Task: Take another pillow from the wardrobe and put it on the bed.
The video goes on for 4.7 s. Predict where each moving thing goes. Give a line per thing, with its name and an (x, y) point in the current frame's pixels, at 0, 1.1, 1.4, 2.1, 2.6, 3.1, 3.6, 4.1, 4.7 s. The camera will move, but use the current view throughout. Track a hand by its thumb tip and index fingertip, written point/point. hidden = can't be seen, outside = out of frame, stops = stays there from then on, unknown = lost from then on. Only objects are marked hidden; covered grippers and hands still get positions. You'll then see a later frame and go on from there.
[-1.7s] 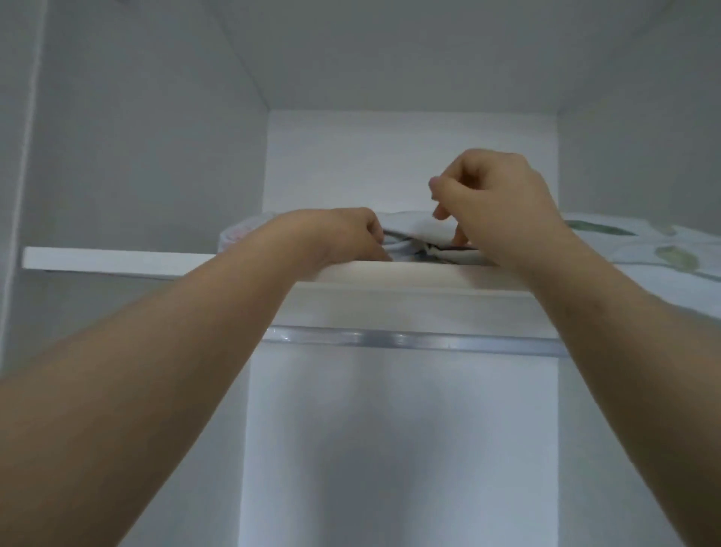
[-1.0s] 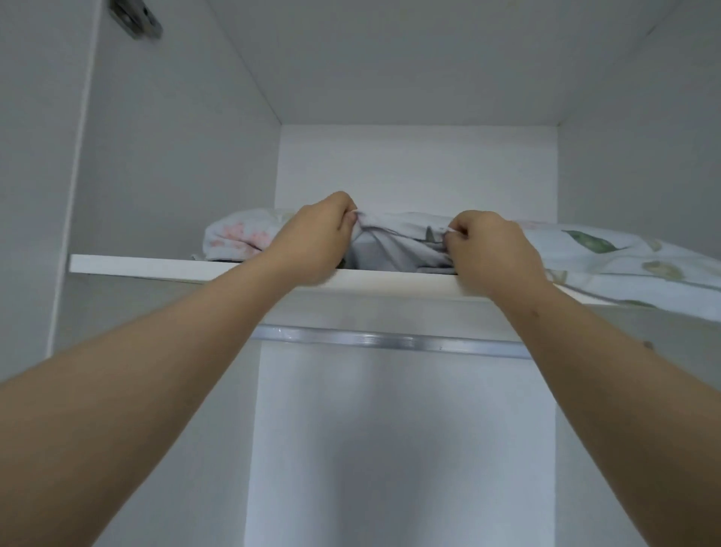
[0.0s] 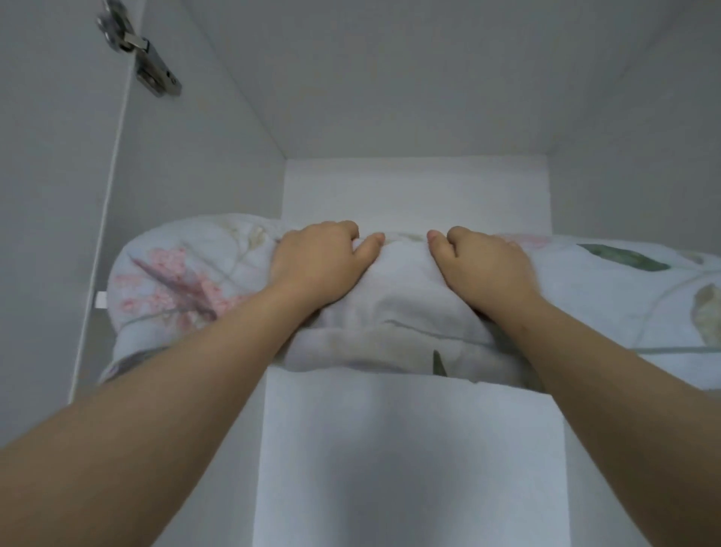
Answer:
floral pillow: (417, 305) (404, 333) (395, 335) (341, 407) outside hidden hidden hidden hidden
white left-hinged wardrobe door: (51, 220) (51, 220) (51, 220) (51, 220) (51, 220) (51, 220) (51, 220) outside hidden
left hand: (383, 231)/(351, 254) (312, 256)/(322, 261) (223, 237)/(191, 225) (194, 272)/(165, 228) outside unknown
right hand: (430, 228)/(445, 256) (360, 222)/(381, 234) (367, 216)/(394, 252) (376, 391)/(412, 464) outside unknown

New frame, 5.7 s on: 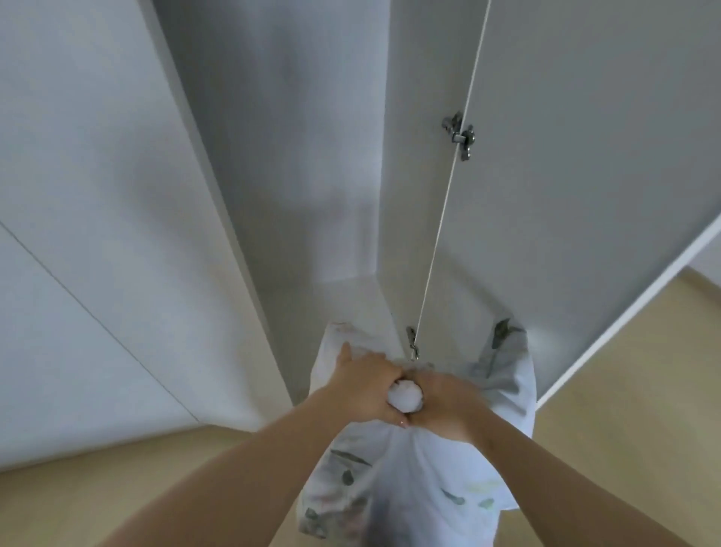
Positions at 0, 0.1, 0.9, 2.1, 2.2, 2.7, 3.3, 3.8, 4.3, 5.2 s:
floral pillow: (417, 451) (423, 453) (445, 454) (244, 384) (243, 378) (260, 378) (303, 363) (396, 346) (550, 351) outside
white right-hinged wardrobe door: (575, 175) (575, 175) (577, 198) (345, 118) (344, 119) (347, 117) (347, 117) (347, 117) (347, 117) hidden
left hand: (409, 424)/(402, 385) (420, 421)/(412, 393) (455, 428)/(443, 400) (260, 336)/(254, 322) (263, 332)/(257, 318) (288, 334)/(291, 307) (345, 304)/(345, 295) (437, 265)/(446, 271) (583, 245)/(594, 250) outside
right hand: (394, 412)/(392, 385) (410, 418)/(407, 384) (567, 358)/(572, 351) (261, 274)/(282, 249) (270, 281)/(283, 255) (295, 305)/(286, 302) (372, 363)/(397, 329) (411, 383)/(422, 364) (606, 379)/(616, 382) outside

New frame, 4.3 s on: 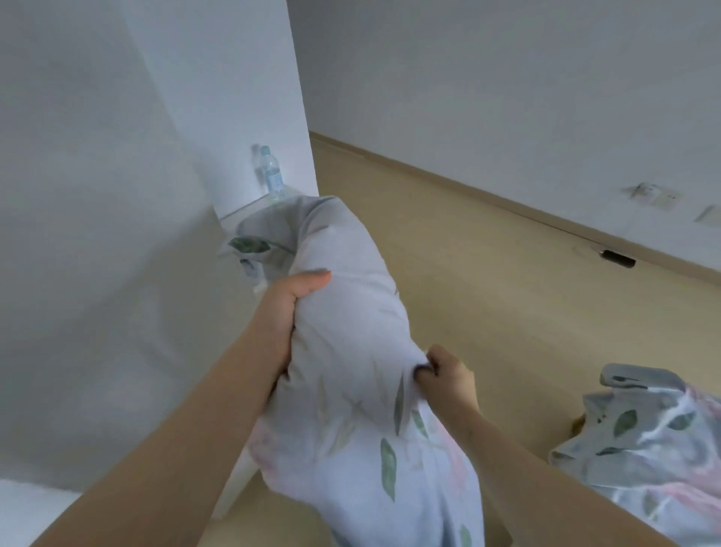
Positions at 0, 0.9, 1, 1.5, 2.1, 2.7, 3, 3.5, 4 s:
floral pillow: (360, 395) (525, 270) (547, 259) (655, 233) outside outside outside outside outside
left hand: (334, 275)/(346, 276) (541, 231)/(529, 235) (568, 221)/(550, 225) (690, 200)/(671, 203) outside outside outside outside outside
right hand: (425, 373)/(431, 378) (568, 251)/(560, 247) (589, 247)/(583, 242) (708, 228)/(710, 222) outside outside outside outside outside

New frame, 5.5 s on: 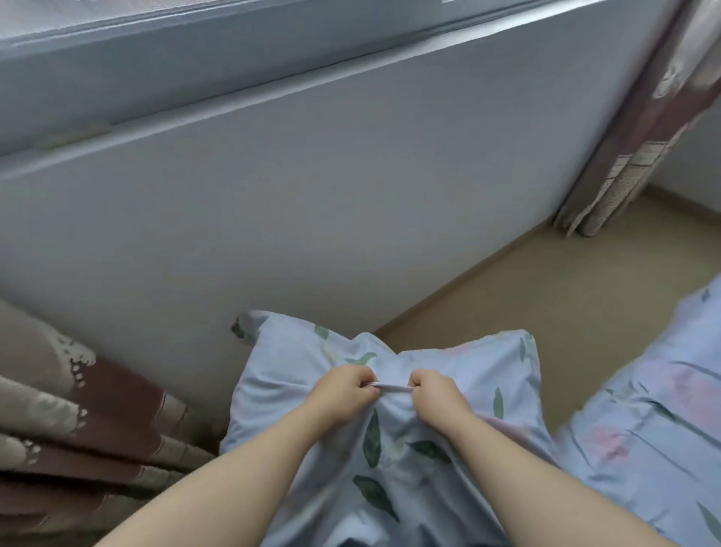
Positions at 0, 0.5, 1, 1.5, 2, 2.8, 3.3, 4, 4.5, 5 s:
floral pillow: (383, 440) (448, 254) (576, 200) (688, 153) outside outside outside outside outside outside
left hand: (373, 387)/(368, 399) (452, 250)/(447, 248) (574, 205)/(569, 197) (693, 159)/(688, 156) outside outside outside outside outside outside
right hand: (430, 388)/(417, 397) (491, 268)/(482, 266) (614, 231)/(604, 225) outside/(717, 178) outside outside outside outside outside outside

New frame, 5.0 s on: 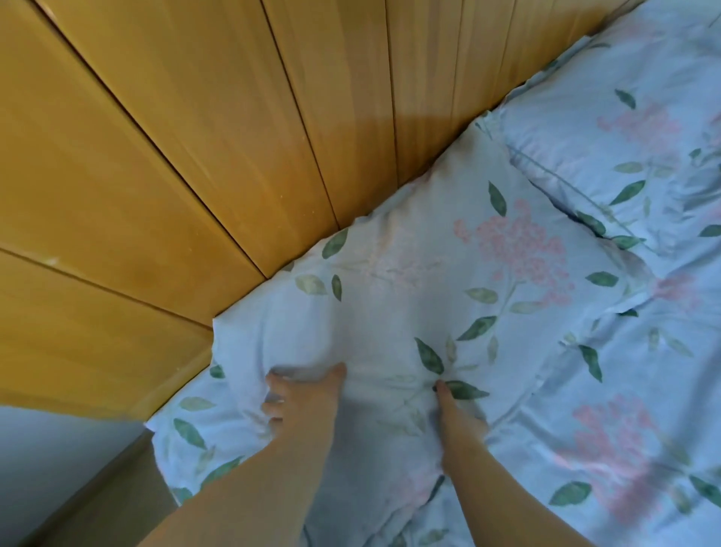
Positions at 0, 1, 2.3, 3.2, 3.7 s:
floral pillow: (411, 321) (429, 355) (427, 400) (425, 410) (412, 462)
left hand: (345, 363)/(275, 368) (272, 381)/(244, 427) (285, 442)/(239, 402) (379, 492)/(389, 437) outside
right hand: (435, 380)/(460, 415) (436, 434)/(493, 452) (422, 524)/(433, 524) outside outside

